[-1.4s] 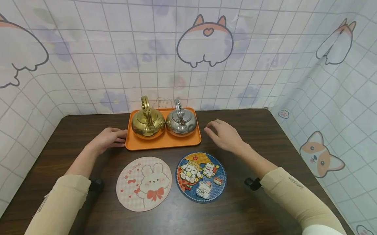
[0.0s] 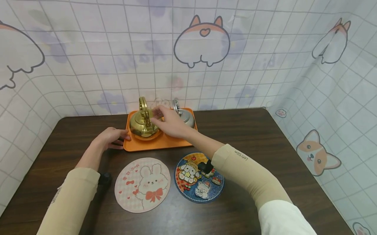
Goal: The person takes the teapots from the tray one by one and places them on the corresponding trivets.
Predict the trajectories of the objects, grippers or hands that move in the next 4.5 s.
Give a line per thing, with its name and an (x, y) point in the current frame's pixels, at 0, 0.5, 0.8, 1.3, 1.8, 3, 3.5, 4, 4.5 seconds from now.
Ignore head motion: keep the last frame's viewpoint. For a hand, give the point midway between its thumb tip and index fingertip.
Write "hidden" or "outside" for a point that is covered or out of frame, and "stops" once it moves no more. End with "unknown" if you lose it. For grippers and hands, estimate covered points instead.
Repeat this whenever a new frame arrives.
gold teapot: (145, 123) (145, 123) (145, 123) (144, 123) (144, 124) (142, 130) (141, 132) (139, 138) (137, 141)
right hand: (152, 115) (147, 116) (146, 116) (148, 116) (147, 118) (144, 124) (143, 126) (140, 131) (139, 137)

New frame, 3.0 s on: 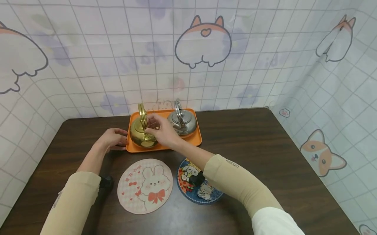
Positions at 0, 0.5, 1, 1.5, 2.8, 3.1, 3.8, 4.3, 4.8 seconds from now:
gold teapot: (144, 131) (144, 133) (141, 139) (140, 142) (140, 156) (140, 161) (144, 172) (146, 176) (147, 176)
right hand: (146, 125) (144, 127) (142, 133) (141, 138) (142, 158) (142, 163) (146, 175) (146, 180) (150, 178)

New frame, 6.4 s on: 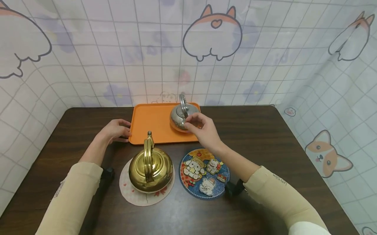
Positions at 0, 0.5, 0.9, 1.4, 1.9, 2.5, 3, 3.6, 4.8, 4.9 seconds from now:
silver teapot: (185, 117) (185, 117) (185, 117) (185, 117) (185, 117) (185, 117) (186, 117) (185, 118) (188, 123) (188, 124)
right hand: (185, 123) (190, 110) (190, 107) (187, 108) (182, 109) (187, 108) (187, 110) (188, 110) (192, 116) (192, 116)

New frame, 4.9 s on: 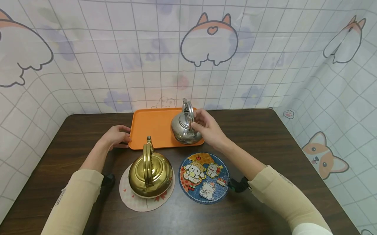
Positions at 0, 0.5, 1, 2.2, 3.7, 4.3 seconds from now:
silver teapot: (187, 128) (188, 130) (190, 133) (200, 142) (205, 157) (205, 161)
right hand: (191, 121) (193, 123) (195, 126) (205, 136) (210, 152) (210, 157)

